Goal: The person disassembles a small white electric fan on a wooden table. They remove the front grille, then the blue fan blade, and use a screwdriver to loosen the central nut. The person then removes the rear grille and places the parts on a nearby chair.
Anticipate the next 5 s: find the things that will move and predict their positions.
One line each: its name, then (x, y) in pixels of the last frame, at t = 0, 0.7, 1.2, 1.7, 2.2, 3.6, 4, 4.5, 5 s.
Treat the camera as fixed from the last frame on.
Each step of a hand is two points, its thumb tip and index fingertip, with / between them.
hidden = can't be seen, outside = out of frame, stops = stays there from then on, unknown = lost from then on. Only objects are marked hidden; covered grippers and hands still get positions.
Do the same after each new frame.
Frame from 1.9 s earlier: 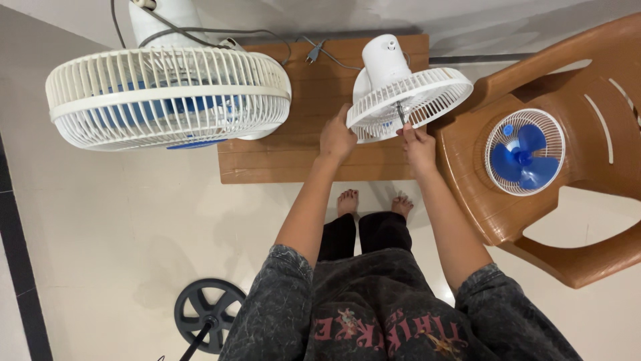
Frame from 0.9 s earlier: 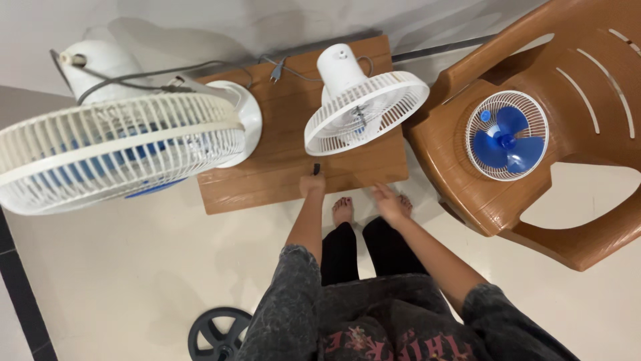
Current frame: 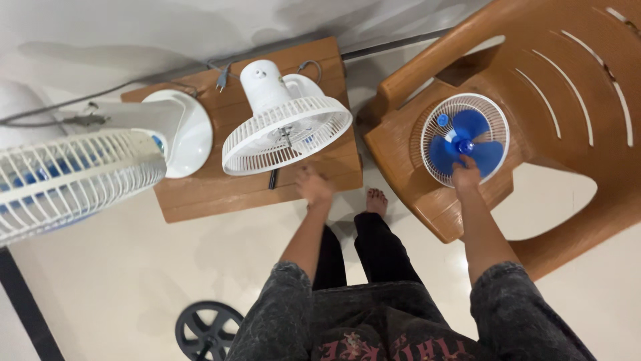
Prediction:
blue three-bladed fan propeller: (464, 146) (459, 136) (378, 183) (335, 245) (325, 243) (286, 121) (268, 125) (274, 121) (286, 116)
small white electric fan: (280, 118) (280, 118) (280, 118) (280, 118) (280, 118) (269, 88) (259, 85) stops
left hand: (324, 175)/(307, 164) (343, 184)/(337, 170) (364, 177)/(372, 167) (339, 249)/(345, 245) (321, 248)/(342, 247) (257, 135)/(249, 92) (266, 139)/(243, 92) (258, 140)/(241, 91) (253, 139)/(244, 91)
right hand: (453, 160)/(459, 151) (452, 154)/(460, 145) (398, 193)/(398, 191) (384, 210)/(377, 196) (360, 205)/(348, 203) (310, 125)/(307, 117) (310, 113)/(300, 112) (314, 114)/(302, 113) (311, 122)/(309, 113)

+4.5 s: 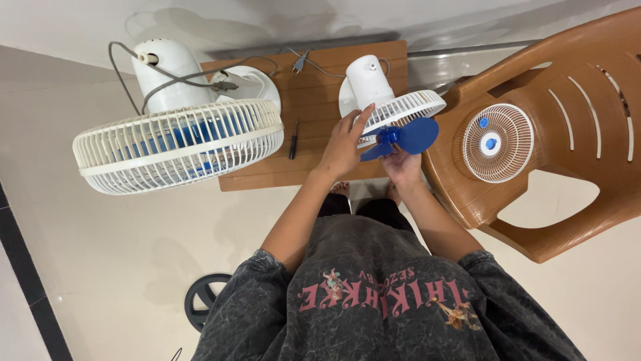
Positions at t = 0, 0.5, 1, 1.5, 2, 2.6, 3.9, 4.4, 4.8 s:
blue three-bladed fan propeller: (391, 135) (392, 131) (390, 132) (387, 131) (392, 138) (386, 142) (395, 152) stops
small blue cap nut: (484, 122) (484, 122) (484, 122) (484, 122) (484, 122) (484, 122) (484, 122) (482, 139) (481, 152)
small white electric fan: (384, 101) (385, 100) (387, 106) (389, 107) (386, 113) (383, 116) (372, 122) stops
left hand: (368, 149)/(372, 106) (361, 148)/(373, 106) (359, 151)/(375, 111) (366, 154)/(373, 113) (362, 156)/(370, 118) (362, 158)/(369, 122) (422, 199)/(439, 181) (461, 192)/(478, 169) (424, 181)/(428, 161)
right hand: (409, 132)/(394, 128) (396, 136)/(394, 127) (396, 129)/(389, 127) (385, 136)/(378, 134) (378, 144)/(388, 136) (374, 148)/(392, 130) (480, 161)/(484, 155) (472, 155)/(479, 139) (477, 148)/(477, 144)

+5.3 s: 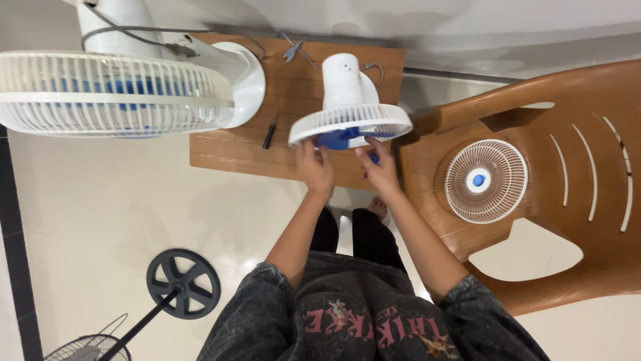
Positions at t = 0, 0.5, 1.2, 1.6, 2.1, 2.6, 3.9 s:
small blue cap nut: (374, 157) (348, 146) (351, 145) (352, 145) (354, 134) (347, 130) (343, 139)
left hand: (324, 146)/(314, 132) (302, 139)/(303, 97) (326, 137)/(331, 108) (313, 132)/(322, 103) (313, 130)/(322, 100) (311, 136)/(325, 102) (311, 134)/(327, 102)
right hand: (359, 151)/(365, 143) (363, 133)/(353, 135) (365, 133)/(359, 137) (361, 142)/(366, 132) (351, 137)/(367, 127) (363, 129)/(360, 129) (354, 133)/(357, 133)

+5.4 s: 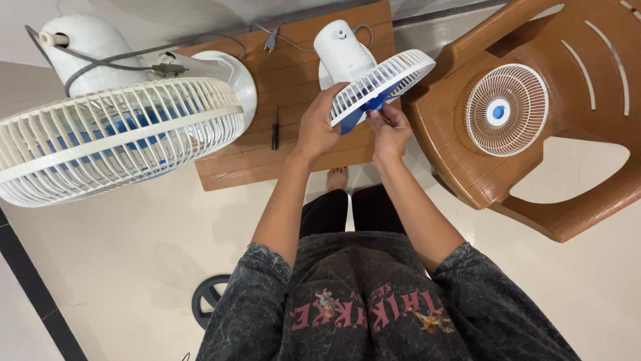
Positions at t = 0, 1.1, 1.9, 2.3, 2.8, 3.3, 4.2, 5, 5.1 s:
blue three-bladed fan propeller: (374, 101) (374, 101) (374, 101) (374, 101) (374, 101) (374, 101) (374, 107) (405, 163) (417, 171)
small white electric fan: (364, 75) (362, 82) (366, 77) (366, 76) (363, 77) (362, 81) (355, 88) (360, 84) (343, 117)
left hand: (336, 122)/(345, 83) (337, 127)/(348, 88) (336, 124)/(346, 84) (336, 121)/(344, 84) (334, 124)/(342, 84) (334, 125)/(342, 86) (336, 117)/(337, 93) (340, 119)/(336, 93) (341, 121)/(324, 100)
right hand: (374, 112)/(380, 107) (375, 112)/(378, 111) (378, 105)/(378, 107) (376, 108)/(383, 105) (375, 105)/(381, 103) (374, 127)/(383, 114) (369, 105)/(376, 106) (399, 159)/(402, 159) (418, 162)/(418, 160)

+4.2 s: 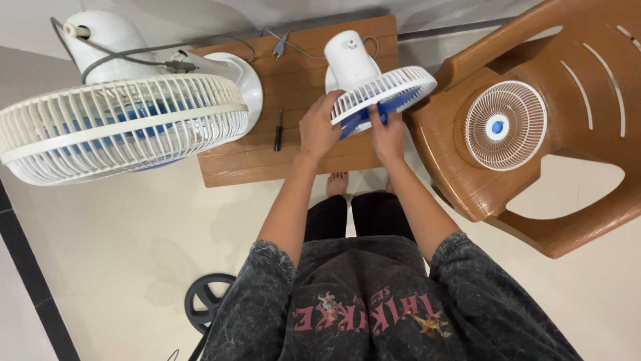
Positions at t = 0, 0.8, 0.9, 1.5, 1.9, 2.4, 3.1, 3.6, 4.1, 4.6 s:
blue three-bladed fan propeller: (379, 108) (405, 165) (416, 174) (408, 175) (413, 177) (423, 169) (409, 161) (387, 138) (384, 126) (380, 118)
small white electric fan: (369, 83) (372, 80) (357, 109) (357, 109) (357, 109) (357, 109) (357, 109) (357, 109) (357, 109) (365, 56)
left hand: (340, 116)/(343, 92) (344, 119)/(341, 93) (345, 121)/(330, 98) (342, 108)/(352, 112) (336, 111)/(346, 108) (343, 108)/(352, 107) (355, 110)/(365, 108) (362, 152)/(364, 141) (342, 135)/(333, 90) (346, 133)/(347, 88)
right hand: (372, 107)/(379, 109) (398, 162)/(401, 163) (416, 166)/(416, 165) (416, 177)/(410, 162) (423, 177)/(416, 162) (438, 163)/(423, 150) (424, 155)/(409, 145) (400, 134)/(389, 128) (399, 124)/(389, 117) (393, 115)/(388, 105)

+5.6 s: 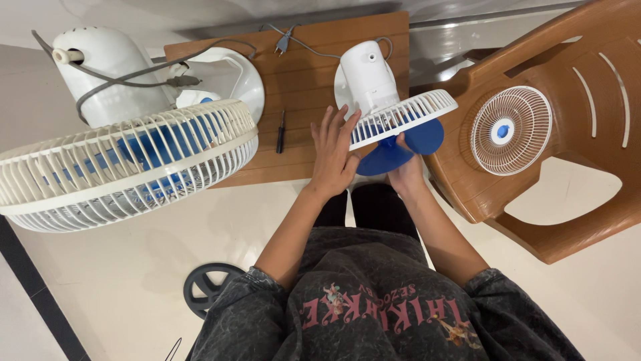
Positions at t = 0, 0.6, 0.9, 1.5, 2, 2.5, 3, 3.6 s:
blue three-bladed fan propeller: (389, 140) (398, 151) (401, 160) (404, 159) (401, 157) (394, 149) stops
left hand: (354, 157)/(358, 113) (351, 162)/(334, 128) (364, 190)/(371, 172) (368, 183)/(389, 157) (373, 172)/(390, 151) (345, 185)/(346, 186) (343, 168)/(342, 144) (342, 153)/(362, 122)
right hand: (401, 133)/(394, 123) (391, 162)/(406, 144) (391, 170)/(406, 156) (398, 169)/(403, 158) (408, 158)/(399, 148) (402, 150)/(392, 139) (399, 148)/(391, 137) (400, 141)/(394, 137)

